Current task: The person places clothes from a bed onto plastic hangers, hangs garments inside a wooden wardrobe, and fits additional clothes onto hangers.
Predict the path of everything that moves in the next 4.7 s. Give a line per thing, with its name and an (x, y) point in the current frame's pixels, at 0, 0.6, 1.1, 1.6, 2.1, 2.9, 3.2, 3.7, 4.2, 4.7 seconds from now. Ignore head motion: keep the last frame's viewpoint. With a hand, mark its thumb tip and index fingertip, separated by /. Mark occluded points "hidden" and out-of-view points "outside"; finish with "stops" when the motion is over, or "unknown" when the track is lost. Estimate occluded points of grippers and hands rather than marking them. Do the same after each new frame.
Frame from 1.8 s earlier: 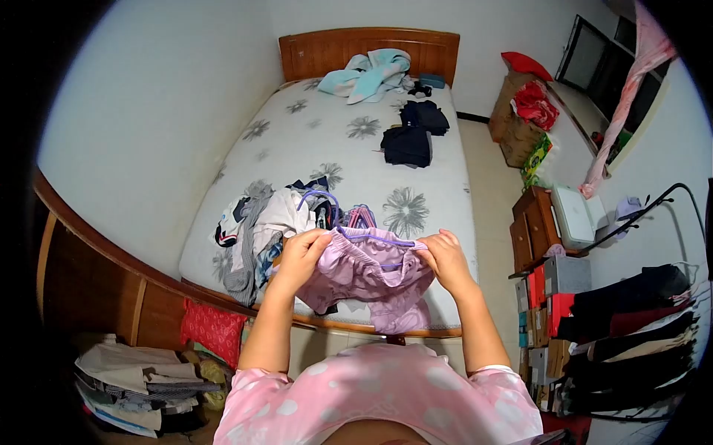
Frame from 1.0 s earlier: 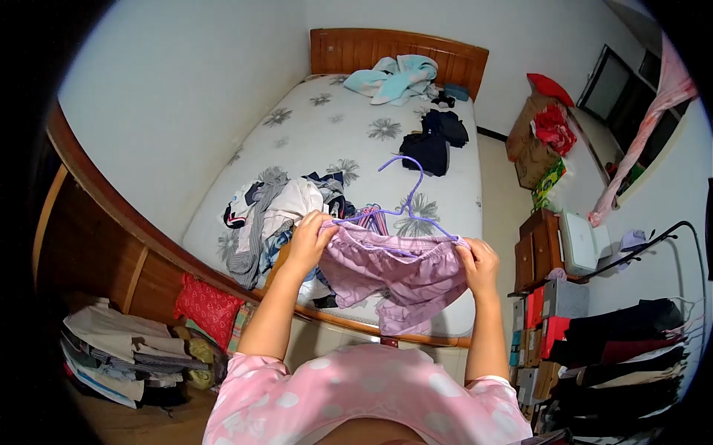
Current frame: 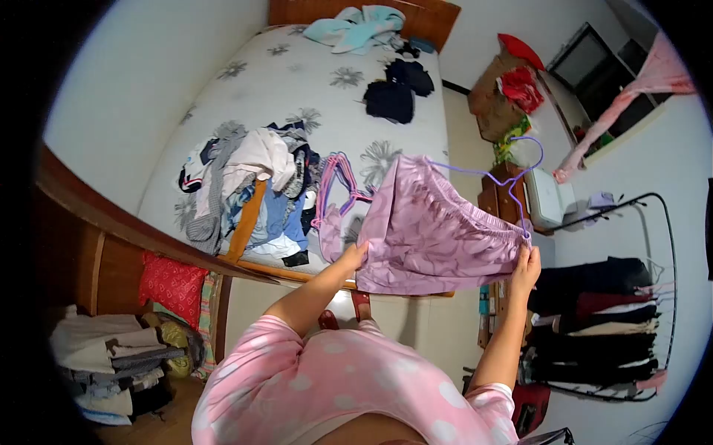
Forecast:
lilac shorts: (432, 236) (438, 239) (405, 235) (402, 245) (402, 238) (411, 230) stops
purple plastic hanger: (499, 186) (471, 188) (425, 184) (413, 195) (416, 188) stops
pale pink collared shirt: (260, 159) (260, 159) (260, 159) (260, 159) (260, 159) (257, 151) (258, 151) (277, 158) (331, 123) (352, 151)
gray checked garment: (214, 184) (214, 184) (214, 184) (214, 184) (214, 184) (214, 184) (214, 184) (227, 178) (231, 165) (235, 170)
left hand: (366, 240)/(370, 243) (425, 254)/(430, 258) (394, 228)/(397, 231) (392, 239)/(388, 240) (357, 212)/(357, 209) (281, 163)/(279, 163) (295, 160)/(295, 160) (241, 182)/(235, 176) (239, 155)/(222, 152) (333, 166)/(336, 162)
right hand: (525, 247)/(523, 254) (498, 227)/(499, 235) (451, 200)/(452, 207) (441, 205)/(445, 205) (411, 203)/(411, 195) (316, 172)/(317, 168) (282, 142)/(283, 147) (299, 143)/(291, 138) (411, 97)/(408, 88) (397, 122)/(394, 110)

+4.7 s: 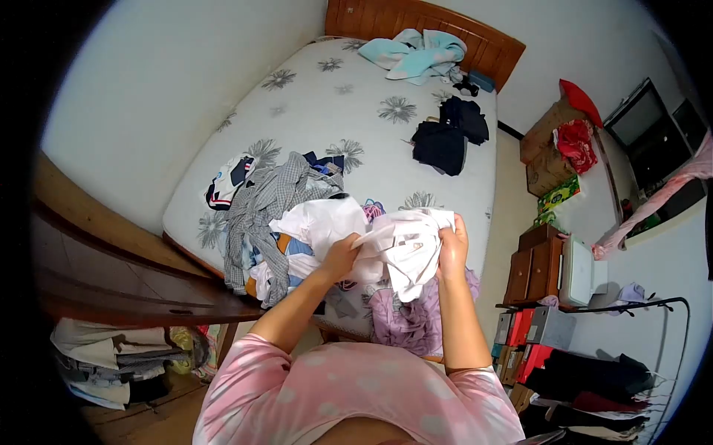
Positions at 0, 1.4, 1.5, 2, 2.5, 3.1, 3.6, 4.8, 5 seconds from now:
pale pink collared shirt: (384, 239) (326, 298) (324, 308) (310, 351) (271, 344) (318, 297) (324, 273) (316, 306) (314, 306)
pink plastic hanger: hidden hidden hidden hidden hidden (373, 247) (380, 241) (386, 279) (386, 281)
left hand: (361, 253)/(365, 246) (287, 268)/(297, 255) (296, 278)/(307, 265) (288, 335)/(296, 315) (194, 327)/(196, 306) (283, 289)/(289, 283) (303, 282)/(308, 277) (288, 291)/(289, 285) (282, 297)/(283, 291)
right hand: (440, 230)/(440, 213) (335, 298)/(354, 265) (331, 303)/(338, 277) (300, 316)/(299, 303) (297, 322)/(295, 307) (341, 293)/(339, 280) (380, 258)/(382, 261) (399, 269)/(395, 275) (399, 264)/(394, 272)

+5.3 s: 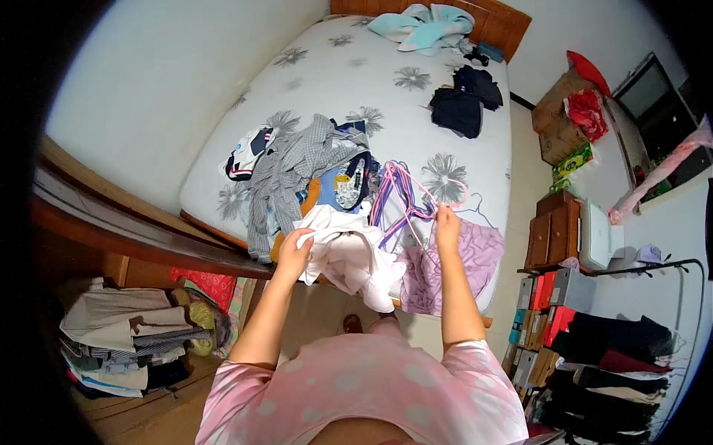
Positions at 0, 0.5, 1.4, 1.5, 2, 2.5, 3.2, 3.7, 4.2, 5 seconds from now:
pale pink collared shirt: (348, 254) (338, 269) (301, 298) (305, 292) (325, 299) (420, 301) (441, 304) (423, 270) (408, 270) (394, 268)
pink plastic hanger: (426, 211) (374, 261) (382, 295) (389, 300) (424, 302) (506, 284) (501, 248) (456, 229) (417, 243) (388, 243)
left hand: (311, 239)/(311, 234) (315, 225)/(315, 215) (362, 315)/(369, 299) (360, 315)/(368, 300) (407, 318)/(417, 298) (398, 252)/(403, 237) (481, 266)/(470, 236) (415, 207)/(396, 199) (390, 230)/(375, 221) (363, 236)/(345, 230)
right hand: (441, 205)/(437, 216) (408, 266)/(413, 274) (384, 285)/(378, 282) (395, 291)/(389, 289) (413, 290)/(409, 289) (487, 277)/(484, 274) (480, 268)/(477, 252) (461, 262)/(462, 256) (477, 253)/(465, 244) (448, 285)/(437, 261)

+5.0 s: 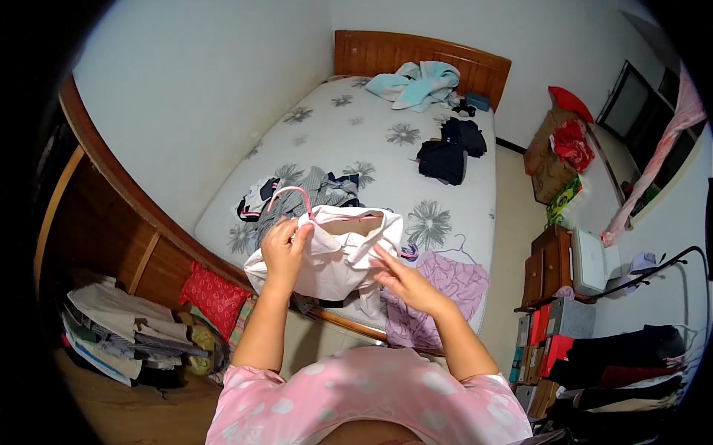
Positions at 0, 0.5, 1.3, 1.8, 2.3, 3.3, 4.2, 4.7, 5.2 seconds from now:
pale pink collared shirt: (336, 256) (321, 270) (341, 271) (345, 298) (272, 365) (332, 434) (458, 321) (453, 292) (435, 304)
pink plastic hanger: (317, 222) (304, 238) (342, 230) (356, 248) (279, 321) (409, 358) (501, 277) (478, 250) (460, 261)
left hand: (311, 227)/(303, 226) (293, 243)/(286, 242) (278, 256)/(280, 249) (294, 286)/(290, 281) (209, 351)/(203, 338) (268, 364)/(260, 336) (411, 337)/(417, 339) (424, 298)/(426, 307) (395, 313)/(391, 313)
right hand: (385, 277)/(375, 257) (371, 253)/(370, 232) (388, 238)/(392, 232) (389, 259)/(389, 253) (308, 339)/(312, 332) (435, 396)/(440, 386) (521, 288)/(520, 289) (488, 257)/(487, 263) (470, 265)/(472, 271)

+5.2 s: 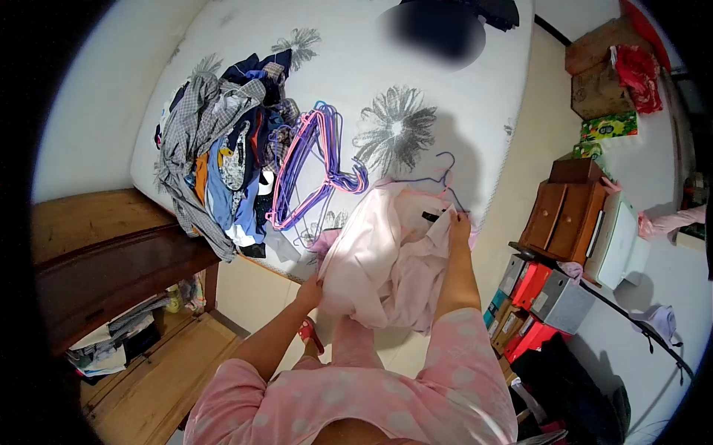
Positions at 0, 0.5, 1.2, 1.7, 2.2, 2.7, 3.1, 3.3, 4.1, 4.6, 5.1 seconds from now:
pale pink collared shirt: (388, 258) (385, 258) (388, 259) (408, 256) stops
purple plastic hanger: hidden hidden (326, 174) (326, 174) (321, 168) (259, 256) (224, 237) (236, 241) (235, 254) (246, 320) (328, 368)
gray checked garment: (195, 139) (195, 139) (195, 139) (195, 139) (195, 139) (195, 139) (195, 139) (199, 128) (200, 200) (244, 248) (217, 245)
left hand: (321, 281)/(319, 276) (322, 275)/(321, 263) (299, 256)/(300, 248) (259, 243)/(262, 237) (243, 253)/(248, 249) (179, 207)/(190, 204) (177, 178)/(192, 178) (187, 142)/(189, 137) (209, 276)/(210, 264) (198, 256)/(224, 247) (159, 327)/(163, 302)
right hand: (452, 209)/(454, 216) (410, 207)/(413, 195) (428, 216)/(434, 214) (325, 211)/(335, 205) (324, 183)/(326, 174) (254, 262)/(253, 253) (206, 233)/(208, 225) (220, 235)/(223, 227) (202, 235)/(218, 223) (232, 334)/(225, 325) (314, 378)/(311, 372)

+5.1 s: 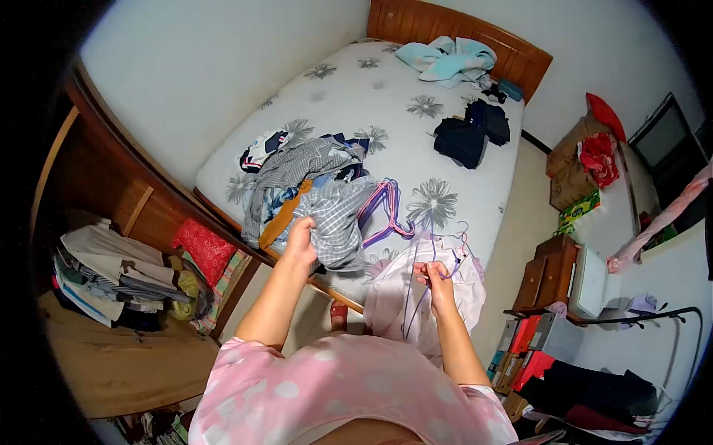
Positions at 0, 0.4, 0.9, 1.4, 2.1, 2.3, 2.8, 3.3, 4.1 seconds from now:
purple plastic hanger: (426, 278) (400, 240) (346, 310) (321, 304) (347, 283) (333, 283) (360, 277) (341, 263) (347, 277)
gray checked garment: (334, 222) (324, 262) (323, 251) (319, 274) (323, 276) (334, 298) (344, 289) (323, 292) (331, 293)
left hand: (316, 221)/(330, 208) (295, 246)/(314, 233) (276, 225)/(294, 216) (280, 287)/(285, 271) (256, 258)/(264, 246) (292, 292)/(292, 262) (285, 265)/(286, 264) (305, 291)/(308, 283) (272, 275)/(273, 266)
right hand: (429, 263)/(423, 268) (382, 268)/(390, 255) (311, 288)/(322, 265) (304, 272)/(298, 269) (326, 273)/(326, 270) (310, 273)/(309, 270) (334, 287)/(339, 269) (311, 293)/(321, 269) (332, 294)/(337, 287)

